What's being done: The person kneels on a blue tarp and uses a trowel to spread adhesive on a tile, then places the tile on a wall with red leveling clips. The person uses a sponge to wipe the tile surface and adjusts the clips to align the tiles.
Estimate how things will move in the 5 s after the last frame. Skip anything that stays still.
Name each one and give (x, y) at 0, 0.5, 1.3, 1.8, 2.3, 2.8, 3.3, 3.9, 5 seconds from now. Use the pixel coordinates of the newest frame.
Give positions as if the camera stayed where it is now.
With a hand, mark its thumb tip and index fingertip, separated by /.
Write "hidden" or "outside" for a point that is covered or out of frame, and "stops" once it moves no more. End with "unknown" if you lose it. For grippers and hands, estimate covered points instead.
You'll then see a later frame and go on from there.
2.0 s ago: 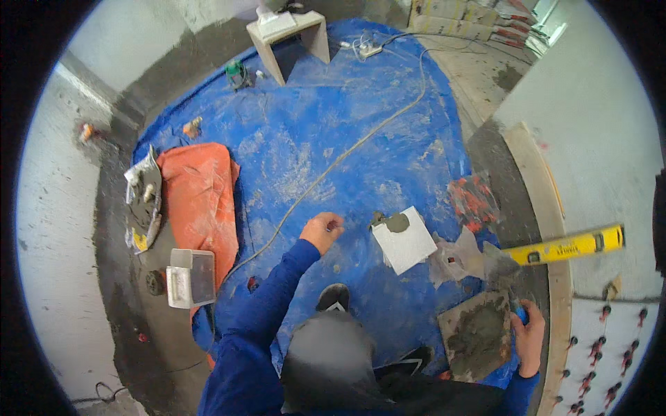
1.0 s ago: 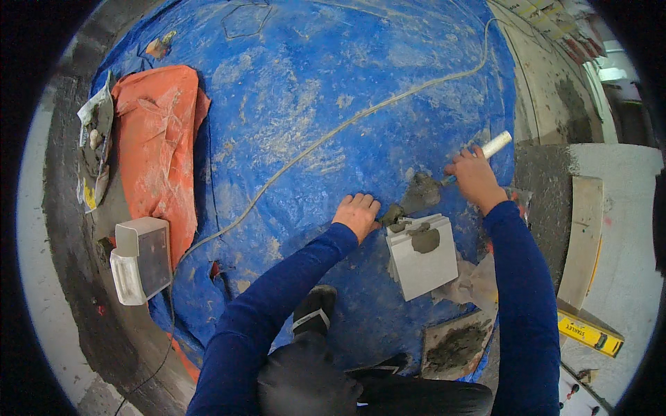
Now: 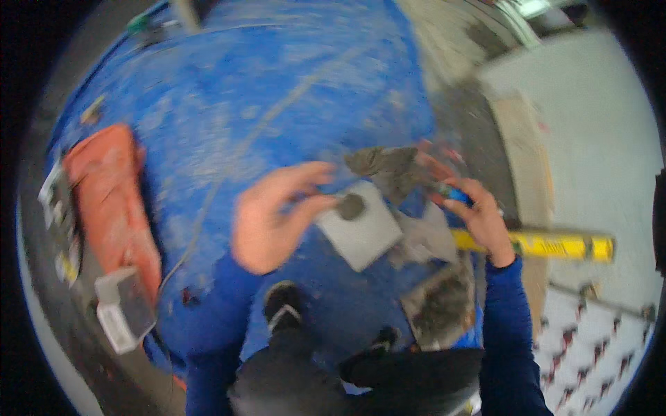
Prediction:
pointed trowel with blue and white handle: (425, 183) (481, 341) (388, 244) (365, 275) (461, 309) (456, 302) (441, 293) (429, 291) (447, 310)
left hand: (311, 200)/(312, 171) (299, 245)/(298, 226) (345, 220)/(336, 201) (304, 223)/(295, 202) (341, 191)/(360, 186) (333, 201)/(350, 198) (333, 217)/(348, 201) (336, 214)/(347, 206) (314, 214)/(314, 208)
right hand: (449, 207)/(447, 183) (478, 347)/(485, 337) (384, 259)/(390, 245) (375, 276)/(358, 261) (476, 319)/(464, 299) (474, 312)/(462, 294) (455, 303)/(448, 284) (438, 303)/(433, 284) (455, 317)/(451, 294)

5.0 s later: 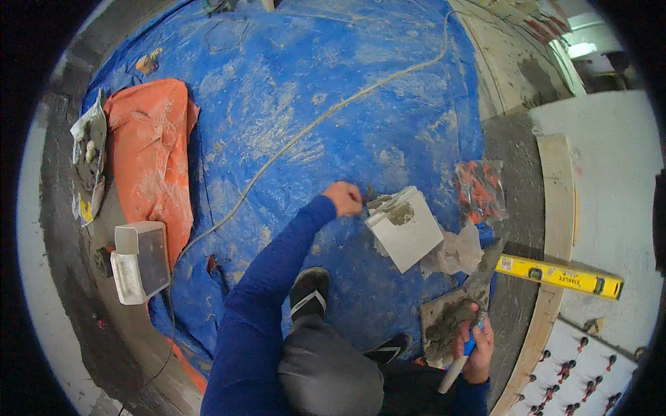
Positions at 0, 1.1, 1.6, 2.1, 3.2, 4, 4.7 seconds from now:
pointed trowel with blue and white handle: (476, 317) (446, 373) (434, 387) stops
left hand: (360, 210)/(360, 204) (478, 334)/(475, 330) (476, 321)/(479, 320) (502, 363)/(507, 353) outside outside outside
right hand: (478, 328)/(476, 307) (443, 374)/(445, 367) (437, 405)/(442, 403) outside outside outside outside

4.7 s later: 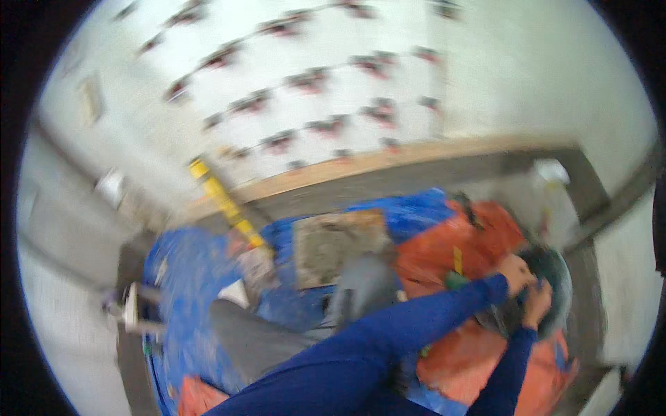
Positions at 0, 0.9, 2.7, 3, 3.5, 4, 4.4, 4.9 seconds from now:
blue sponge: (536, 284) (537, 289) (534, 283) (553, 282) (533, 285) (544, 283) (408, 293) (212, 270)
left hand: (527, 280)/(524, 276) (223, 268)/(235, 267) (160, 298)/(170, 296) (170, 296)/(178, 293) (176, 306)/(187, 305) (174, 302)/(186, 303) (171, 324)/(181, 321) (245, 312)/(249, 321)
right hand: (531, 281)/(541, 281) (528, 291)/(544, 281) (548, 277)/(539, 271) (567, 275)/(559, 267) (528, 287)/(535, 271) (537, 280)/(549, 268) (541, 224)/(548, 212) (224, 271)/(219, 255)

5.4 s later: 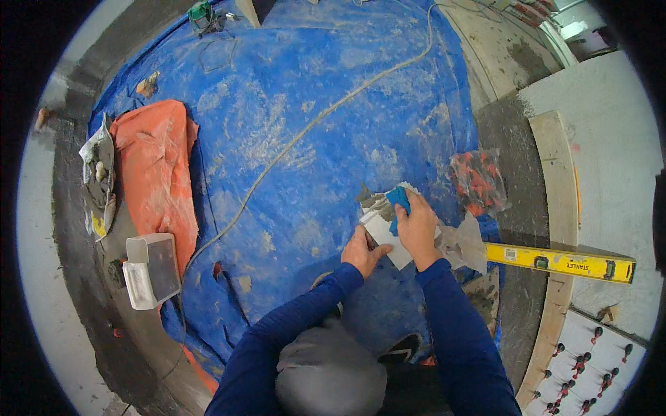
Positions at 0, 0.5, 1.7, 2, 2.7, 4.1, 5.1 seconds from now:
blue sponge: (399, 205) (336, 245) (341, 185) (381, 193) (346, 186) (384, 193) (323, 207)
white square tile: (395, 234) (405, 226) (400, 221) (398, 221) (400, 221) (397, 220) (403, 223)
left hand: (390, 247)/(368, 242) (317, 259)/(302, 228) (340, 189)/(351, 180) (384, 194)/(392, 188) (340, 188)/(350, 185) (380, 198)/(384, 192) (332, 219)/(334, 213)
right hand: (397, 207)/(405, 191) (342, 235)/(342, 220) (383, 240)/(415, 206) (385, 240)/(416, 206) (384, 242)/(416, 209) (379, 246)/(411, 202) (386, 253)/(414, 203)

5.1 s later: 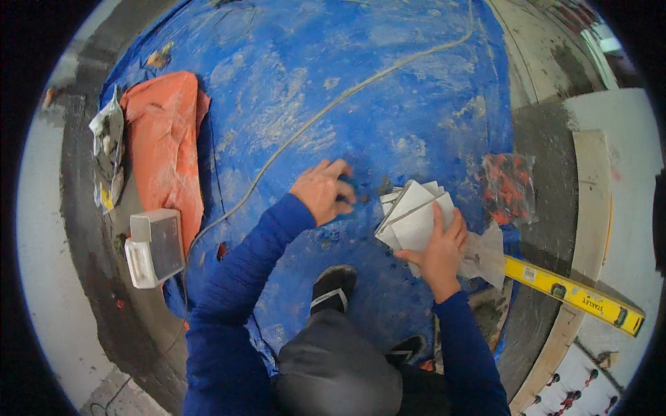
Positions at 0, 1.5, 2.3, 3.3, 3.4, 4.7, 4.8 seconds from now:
blue sponge: (338, 198) (404, 187) (388, 172) (321, 226) (398, 298) outside outside
white square tile: (424, 225) (428, 255) (425, 257) (440, 260) stops
left hand: (347, 213)/(350, 205) (394, 199)/(395, 200) (380, 188)/(385, 179) (305, 198)/(338, 187) (384, 269)/(437, 264) (523, 393)/(526, 389) (518, 399)/(521, 395)
right hand: (401, 254)/(439, 204) (414, 256)/(409, 200) (414, 254)/(411, 198) (480, 353)/(513, 329) (463, 399)/(498, 379) outside outside

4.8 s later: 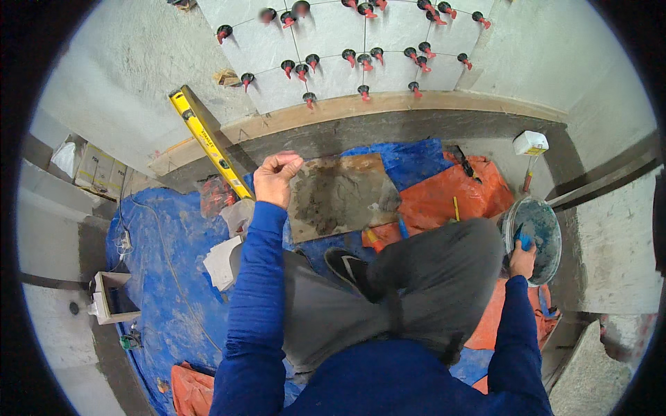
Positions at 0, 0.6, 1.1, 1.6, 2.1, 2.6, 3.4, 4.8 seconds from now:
pointed trowel with blue and white handle: (399, 216) (399, 216) (399, 216) (399, 216) (395, 218) (372, 187) (376, 178) (354, 198)
blue sponge: (524, 240) (519, 240) (510, 248) hidden hidden hidden hidden hidden
trowel with orange handle: (371, 237) (371, 237) (371, 237) (371, 237) (346, 227) (315, 208) (319, 209) (294, 204)
left hand: (297, 160)/(294, 159) (311, 164)/(309, 165) (294, 216)/(291, 215) (377, 242)/(368, 248) (354, 221)/(353, 229) (325, 212)/(320, 216) (327, 214)/(324, 219) (282, 215)/(291, 197)
right hand: (519, 241)/(535, 243) (515, 245)/(525, 248) (503, 250)/(505, 251) (525, 189)/(529, 173) (393, 240)/(401, 234) (380, 209)/(384, 191) (383, 190)/(383, 180) (361, 215)/(361, 196)

